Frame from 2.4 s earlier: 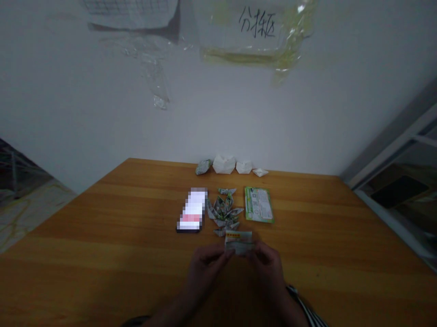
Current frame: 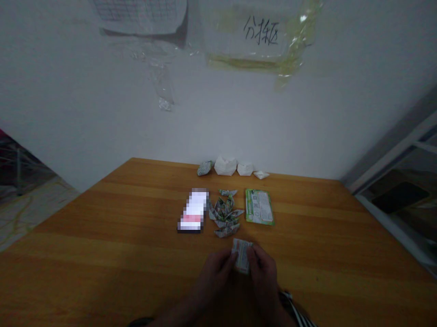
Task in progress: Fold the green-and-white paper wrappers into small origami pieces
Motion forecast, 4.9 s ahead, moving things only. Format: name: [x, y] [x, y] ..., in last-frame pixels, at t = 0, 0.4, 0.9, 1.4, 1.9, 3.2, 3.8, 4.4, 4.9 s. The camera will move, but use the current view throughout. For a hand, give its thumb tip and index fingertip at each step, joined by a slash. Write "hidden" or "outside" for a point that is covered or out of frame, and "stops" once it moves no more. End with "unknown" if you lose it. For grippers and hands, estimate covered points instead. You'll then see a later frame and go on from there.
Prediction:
green-and-white printed paper wrapper: [242, 255] [237, 255] [232, 258] [233, 275] [235, 263] [239, 256] stops
left hand: [240, 255]/[242, 263] [234, 244]/[237, 257] [231, 246]/[229, 263] unknown
right hand: [248, 250]/[245, 263] [244, 251]/[243, 270] [244, 267]/[237, 237] [239, 269]/[241, 272] [241, 260]/[239, 254] [242, 254]/[244, 257] [243, 252]/[241, 252] [244, 252]/[245, 261] [243, 248]/[240, 256]

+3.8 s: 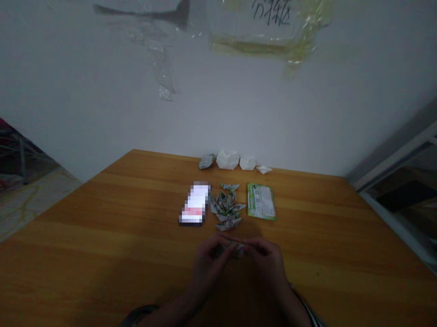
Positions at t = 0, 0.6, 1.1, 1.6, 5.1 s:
green-and-white printed paper wrapper: [239, 250] [240, 252] [238, 249] [238, 250] [237, 240]
left hand: [236, 246]/[236, 253] [239, 250]/[239, 257] [234, 243]/[234, 247] [236, 245]/[235, 247] [225, 244]/[227, 241]
right hand: [243, 246]/[242, 246] [244, 246]/[245, 255] [244, 242]/[240, 250] [245, 242]/[243, 250] unknown

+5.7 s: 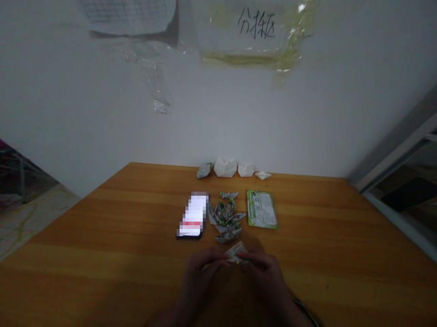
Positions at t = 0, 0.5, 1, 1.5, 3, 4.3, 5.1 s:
green-and-white printed paper wrapper: [236, 253] [241, 249] [241, 251] [243, 252] [239, 261] [239, 255] [241, 264]
left hand: [227, 261]/[229, 262] [230, 253]/[227, 252] [231, 254]/[230, 252] [236, 255]/[237, 262] [228, 264]/[238, 263] [234, 262]/[233, 257] [230, 258]/[235, 252]
right hand: [242, 266]/[239, 258] [241, 256]/[246, 266] [242, 255]/[247, 266] [241, 254]/[246, 243] [249, 266]/[243, 263] [241, 262]/[241, 255] [246, 262]/[242, 262]

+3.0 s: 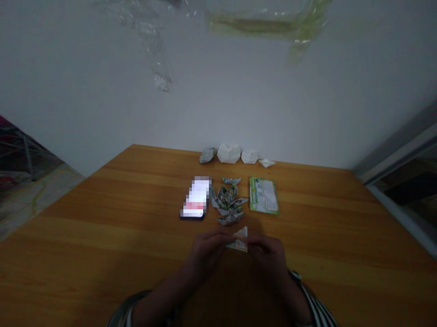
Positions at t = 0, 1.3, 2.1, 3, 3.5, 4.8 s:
left hand: [229, 243]/[239, 242] [234, 241]/[234, 237] [231, 237]/[236, 232] [235, 237]/[236, 237] [236, 238]/[239, 249] [237, 240]/[235, 235]
right hand: [249, 246]/[244, 243] [242, 242]/[241, 236] [246, 242]/[242, 242] [240, 238]/[241, 245] [247, 234]/[239, 237] [247, 236]/[246, 222]

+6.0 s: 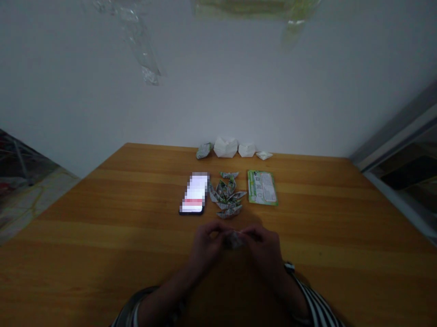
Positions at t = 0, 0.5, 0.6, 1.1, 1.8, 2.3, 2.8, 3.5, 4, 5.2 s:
green-and-white printed paper wrapper: [234, 240] [235, 245] [236, 240] [234, 235] [238, 223] [238, 223] [239, 225] [237, 225] [237, 226] [240, 236]
left hand: [231, 232]/[233, 233] [234, 231]/[230, 234] [236, 233]/[233, 228] [232, 226]/[228, 217] [234, 237]/[234, 216] [234, 235]/[233, 214] [238, 244]/[239, 225] [231, 223]/[230, 221] [235, 234]/[236, 222] [238, 239]/[242, 244]
right hand: [241, 234]/[240, 237] [241, 234]/[240, 237] [242, 232]/[241, 235] [245, 230]/[240, 226] [245, 237]/[243, 220] [247, 234]/[243, 221] [247, 231]/[247, 233] [246, 228]/[242, 226] [245, 237]/[241, 224] [246, 232]/[241, 230]

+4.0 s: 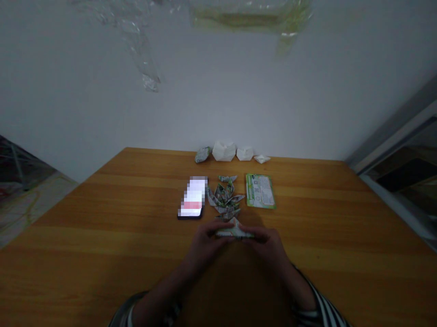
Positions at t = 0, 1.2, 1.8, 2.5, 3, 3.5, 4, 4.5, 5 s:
green-and-white printed paper wrapper: [235, 230] [239, 240] [242, 235] [236, 236] [235, 232] [238, 234] [237, 232] [236, 242] [235, 241]
left hand: [233, 239]/[235, 226] [236, 243]/[241, 248] [234, 247]/[245, 238] [234, 247]/[241, 239] [230, 237]/[237, 225] unknown
right hand: [243, 241]/[239, 228] [244, 236]/[239, 234] [244, 231]/[242, 232] [235, 242]/[234, 228] [246, 236]/[239, 236] [237, 241]/[242, 222] [236, 240]/[234, 235] [235, 244]/[235, 255] [237, 237]/[238, 247]

